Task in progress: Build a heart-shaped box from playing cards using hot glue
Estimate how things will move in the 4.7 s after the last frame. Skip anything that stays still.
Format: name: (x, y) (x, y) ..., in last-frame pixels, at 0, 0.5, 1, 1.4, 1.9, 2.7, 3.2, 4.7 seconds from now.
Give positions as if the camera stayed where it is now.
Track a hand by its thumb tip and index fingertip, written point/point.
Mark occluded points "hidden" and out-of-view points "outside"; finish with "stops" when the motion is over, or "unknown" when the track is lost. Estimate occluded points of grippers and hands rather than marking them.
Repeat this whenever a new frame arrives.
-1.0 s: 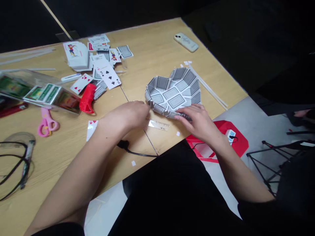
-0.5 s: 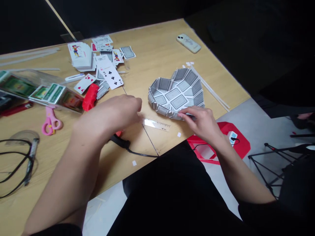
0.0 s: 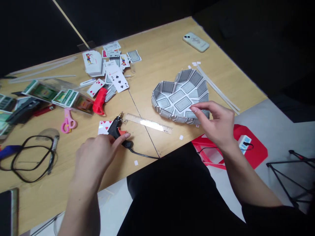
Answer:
black hot glue gun: (116, 128) (115, 128) (99, 125) (120, 101) (143, 100) (152, 108) (152, 108) (150, 107)
left hand: (127, 134)/(112, 151) (122, 136)/(116, 147) (117, 135)/(114, 131) (138, 112)/(133, 117) (153, 112)/(147, 112) (161, 117)/(155, 118) (161, 117)/(154, 118) (158, 115)/(151, 117)
right hand: (193, 110)/(192, 108) (193, 117)/(196, 118) (193, 117)/(193, 118) (196, 111)/(194, 118) (186, 109)/(181, 109) (172, 117)/(174, 117) stops

